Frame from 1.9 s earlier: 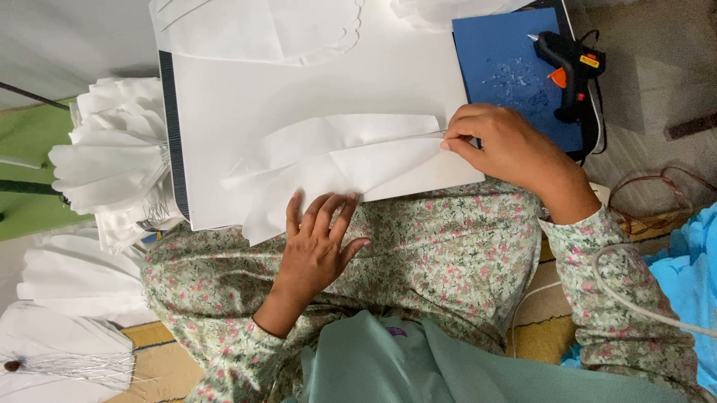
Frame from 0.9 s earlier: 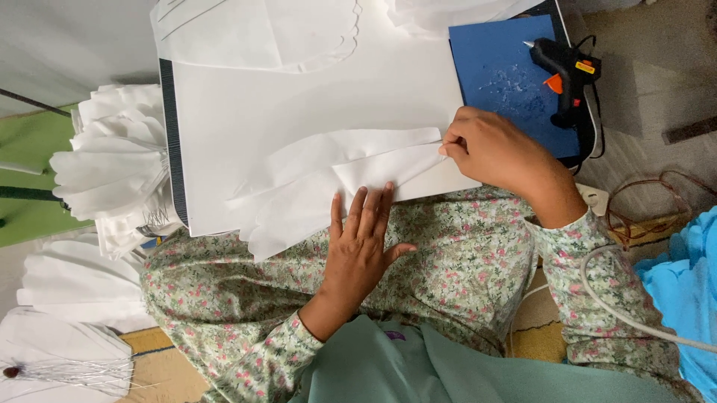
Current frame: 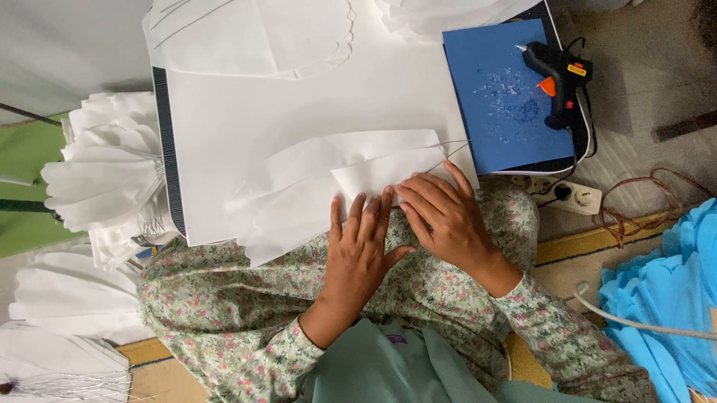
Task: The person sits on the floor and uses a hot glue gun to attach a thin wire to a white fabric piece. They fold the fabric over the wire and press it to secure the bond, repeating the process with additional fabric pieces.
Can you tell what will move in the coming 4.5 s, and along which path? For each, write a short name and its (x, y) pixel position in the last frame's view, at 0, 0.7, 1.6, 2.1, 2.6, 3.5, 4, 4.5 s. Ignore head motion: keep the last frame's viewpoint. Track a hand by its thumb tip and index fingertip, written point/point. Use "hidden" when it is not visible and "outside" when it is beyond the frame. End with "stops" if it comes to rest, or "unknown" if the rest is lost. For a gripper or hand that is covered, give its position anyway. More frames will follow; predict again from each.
left hand: (416, 247)/(387, 189) (411, 244)/(385, 186) (385, 242)/(354, 184) (400, 249)/(382, 184) (399, 249)/(381, 183) (393, 248)/(382, 183) (390, 247)/(381, 183) (390, 241)/(359, 182)
right hand: (402, 202)/(396, 188) (418, 192)/(425, 168) (401, 197)/(405, 176) (392, 203)/(402, 179) (424, 183)/(429, 164) (415, 192)/(417, 168) (384, 209)/(386, 185) (421, 187)/(422, 162)

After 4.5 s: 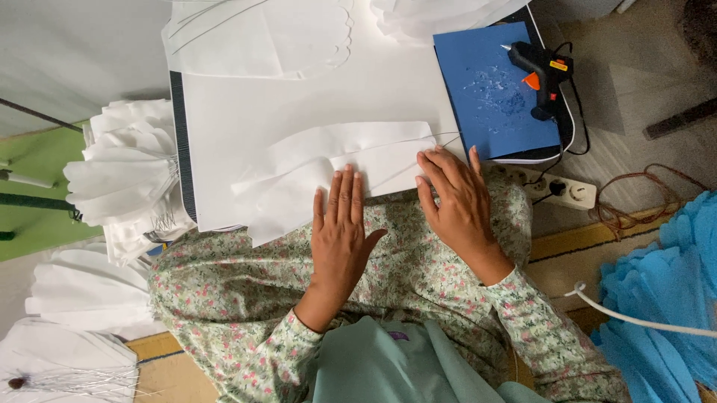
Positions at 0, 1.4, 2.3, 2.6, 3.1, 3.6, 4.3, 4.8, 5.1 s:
left hand: (389, 234)/(358, 175) (365, 221)/(358, 187) (381, 232)/(365, 183) (379, 233)/(363, 182) (382, 233)/(361, 181) (385, 235)/(375, 179) (389, 230)/(356, 182) (309, 195)/(289, 154) (298, 151)/(288, 121)
right hand: (417, 178)/(418, 155) (371, 207)/(364, 190) (384, 196)/(403, 169) (385, 198)/(394, 167) (413, 187)/(425, 156) (392, 197)/(399, 169) (422, 179)/(431, 154) (463, 154)/(455, 134) (374, 166)/(364, 145)

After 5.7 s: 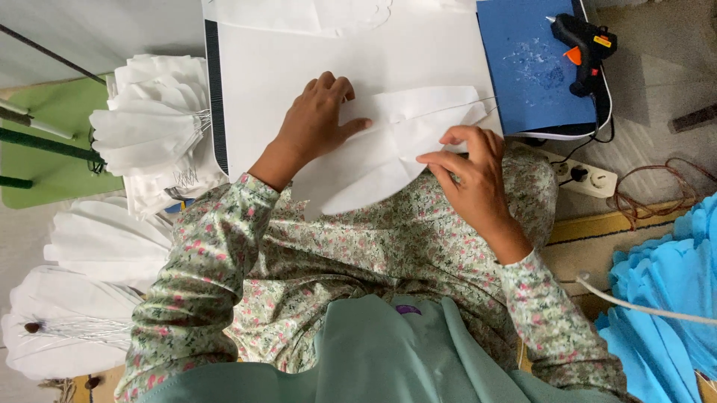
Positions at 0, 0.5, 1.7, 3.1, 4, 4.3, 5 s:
white fabric petal with wires: (381, 146) (413, 169) (431, 201) (416, 183) (404, 174) stops
left hand: (367, 123)/(347, 100) (381, 156)/(380, 136) (425, 160)/(428, 149) (422, 166)/(407, 164) (398, 143)/(386, 143) (417, 184)/(394, 164) (402, 173)/(388, 168)
right hand: (429, 163)/(423, 158) (437, 155)/(471, 141) (469, 138)/(470, 135) (440, 153)/(444, 148) (430, 180)/(431, 166) (429, 179)/(427, 162) (428, 192)/(430, 171)

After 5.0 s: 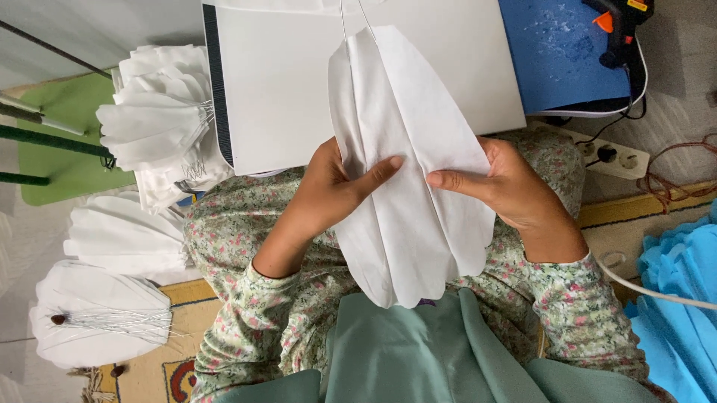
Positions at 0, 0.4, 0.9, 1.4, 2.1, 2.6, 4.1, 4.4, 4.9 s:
white fabric petal with wires: (408, 168) (406, 168) (379, 174) (381, 175) (402, 194) (404, 194) (407, 203) (405, 204) (429, 189)
left hand: (403, 165)/(390, 160) (399, 165)/(388, 160) (380, 179)/(383, 152) (402, 180)/(384, 152) (373, 154)/(380, 157) (386, 156)/(386, 164) (411, 144)/(407, 136) (405, 147)/(408, 137) (419, 170)/(421, 160)
right hand: (434, 183)/(437, 161) (436, 181)/(438, 157) (434, 198)/(443, 173) (387, 212)/(413, 163) (408, 150)/(420, 140) (422, 139)/(434, 128) (439, 141)/(449, 122) (443, 149)/(450, 128) (446, 161)/(455, 152)

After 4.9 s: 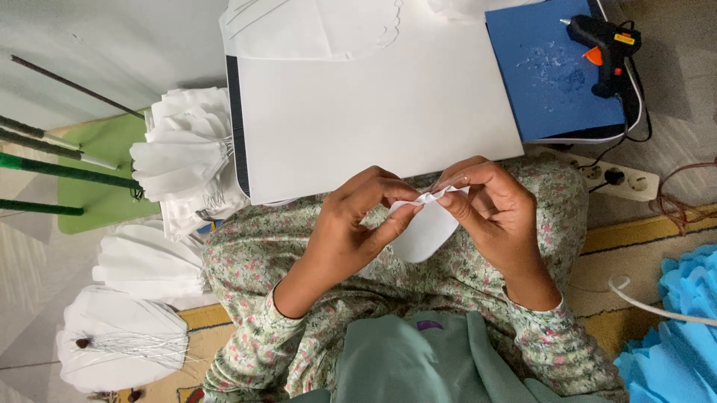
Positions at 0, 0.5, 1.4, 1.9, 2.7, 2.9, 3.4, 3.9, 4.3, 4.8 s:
white fabric petal with wires: (426, 222) (380, 225) (360, 144) (329, 150) (345, 147) (345, 150) (355, 148) (354, 157) (353, 162) (351, 161)
black hot glue gun: (608, 45) (608, 45) (608, 45) (608, 45) (631, 52) (624, 52) (701, 39) (633, 90) (532, 156) (512, 159)
left hand: (415, 205)/(416, 196) (403, 137)/(407, 131) (398, 185)/(372, 130) (391, 171)/(397, 145) (411, 178)/(420, 156) (411, 179)/(418, 160) (418, 188)/(435, 163) (435, 177)/(435, 150) (434, 221)/(450, 160) (429, 220)/(451, 159)
right hand: (442, 195)/(450, 187) (436, 159)/(440, 152) (439, 105)/(441, 105) (484, 95)/(486, 89) (629, 65)/(608, 72) (630, 65)/(608, 69) (680, 68)/(688, 47) (619, 110)/(622, 87) (531, 169)/(532, 170) (508, 176)/(511, 173)

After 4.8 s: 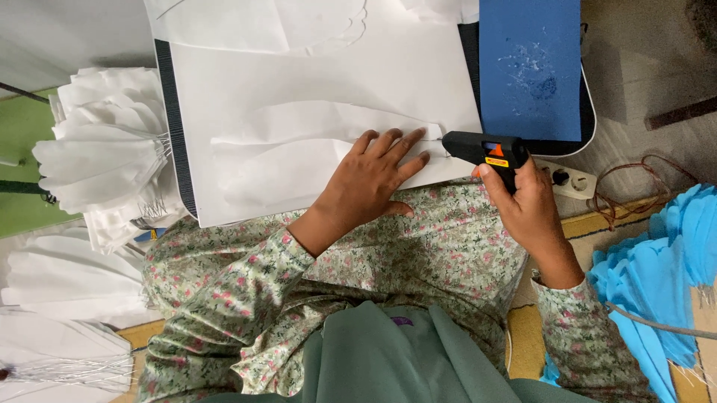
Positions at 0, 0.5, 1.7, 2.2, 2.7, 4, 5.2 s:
black hot glue gun: (493, 153) (492, 154) (665, 58) (603, 30) (581, 55) (581, 59) (590, 63)
blue glue-spotted mat: (530, 64) (530, 64) (530, 64) (530, 64) (530, 64) (543, 69) (535, 76)
left hand: (404, 213)/(429, 150) (403, 214)/(428, 150) (404, 197)/(421, 146) (405, 194)/(425, 147) (404, 191)/(422, 147) (489, 210)/(504, 143) (402, 165)/(407, 166)
right hand: (486, 169)/(487, 166) (487, 169)/(487, 166) (674, 73)/(647, 65) (600, 33)/(622, 33) (579, 60)/(580, 78) (566, 69)/(610, 72) (448, 149)/(440, 144)

